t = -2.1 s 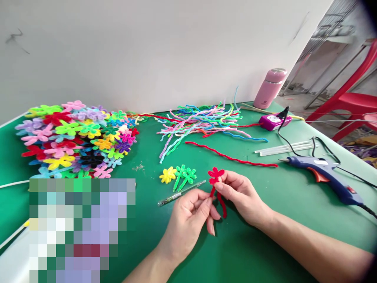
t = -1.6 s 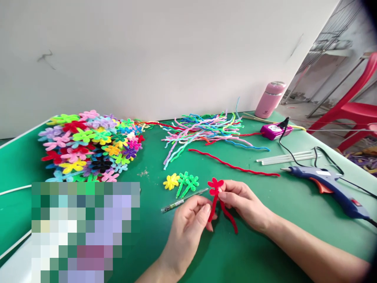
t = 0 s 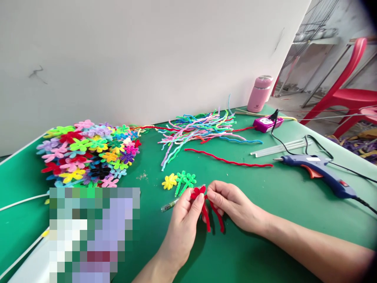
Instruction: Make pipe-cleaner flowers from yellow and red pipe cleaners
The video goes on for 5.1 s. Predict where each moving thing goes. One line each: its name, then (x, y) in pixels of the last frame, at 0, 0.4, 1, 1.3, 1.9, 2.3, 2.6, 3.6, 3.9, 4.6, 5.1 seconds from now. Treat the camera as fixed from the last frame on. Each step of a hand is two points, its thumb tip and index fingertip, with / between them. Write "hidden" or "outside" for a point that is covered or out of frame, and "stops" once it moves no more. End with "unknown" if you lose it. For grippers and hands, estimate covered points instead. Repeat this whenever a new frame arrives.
left hand: (204, 196)/(208, 196) (206, 195)/(208, 205) (204, 195)/(205, 198) (206, 196)/(205, 203) (204, 194)/(204, 200) (205, 195)/(207, 202) (206, 198)/(209, 203) (204, 196)/(207, 201) (207, 199)/(205, 205) (206, 201)/(207, 206) (207, 207)/(209, 215)
right hand: (209, 192)/(213, 205) (209, 191)/(211, 201) (210, 203)/(206, 205) (209, 201)/(207, 206) (211, 199)/(211, 201) (210, 203)/(208, 204) (210, 204)/(210, 207) (211, 205)/(204, 204) (211, 206)/(207, 207) (213, 207)/(208, 209) (211, 205)/(216, 213)

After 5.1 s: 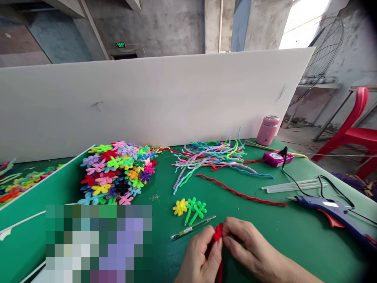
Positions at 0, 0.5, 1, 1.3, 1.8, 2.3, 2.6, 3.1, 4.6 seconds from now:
left hand: (220, 240)/(222, 250) (220, 239)/(223, 250) (222, 234)/(218, 242) (222, 236)/(217, 244) (225, 238)/(228, 253) (219, 232)/(227, 231) (217, 228)/(221, 242) (220, 230)/(224, 243) (217, 226)/(212, 246)
right hand: (225, 238)/(230, 249) (224, 240)/(226, 248) (226, 243)/(223, 249) (226, 243)/(229, 257) (223, 236)/(231, 252) (225, 218)/(229, 232) (224, 223)/(225, 235) (225, 226)/(226, 238) (224, 237)/(221, 242)

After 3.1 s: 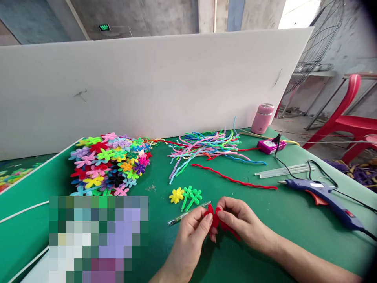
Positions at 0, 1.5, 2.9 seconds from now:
left hand: (213, 213)/(217, 225) (210, 211)/(206, 228) (214, 214)/(210, 231)
right hand: (218, 210)/(219, 220) (217, 219)/(215, 224) (219, 222)/(218, 223)

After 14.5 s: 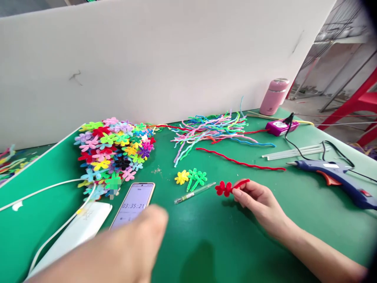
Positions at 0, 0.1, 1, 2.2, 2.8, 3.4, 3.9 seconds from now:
red pipe-cleaner flower: (227, 189) (229, 186) (214, 195) (221, 204) (218, 203) (223, 204) (224, 204)
right hand: (233, 190)/(234, 199) (235, 187)/(236, 196) (231, 201)/(223, 191) (227, 200)/(232, 218) (226, 209)/(224, 202) (230, 208)/(235, 216) (227, 195)/(234, 214)

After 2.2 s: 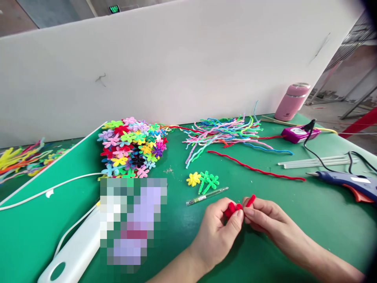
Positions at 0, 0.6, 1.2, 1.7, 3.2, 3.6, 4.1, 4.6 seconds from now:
red pipe-cleaner flower: (237, 208) (234, 207) (240, 209) (241, 209) (238, 205) (237, 207) (229, 203) (233, 210)
left hand: (243, 209)/(242, 224) (239, 204)/(232, 214) (246, 209)/(241, 221) (244, 213)/(245, 225) (243, 206)/(244, 222) (233, 196)/(240, 215) (231, 196)/(228, 212) (238, 204)/(231, 217)
right hand: (244, 206)/(249, 224) (242, 214)/(241, 207) (247, 213)/(252, 223) (245, 200)/(252, 220) (245, 203)/(252, 220) (246, 202)/(250, 219) (252, 203)/(247, 186) (245, 214)/(243, 213)

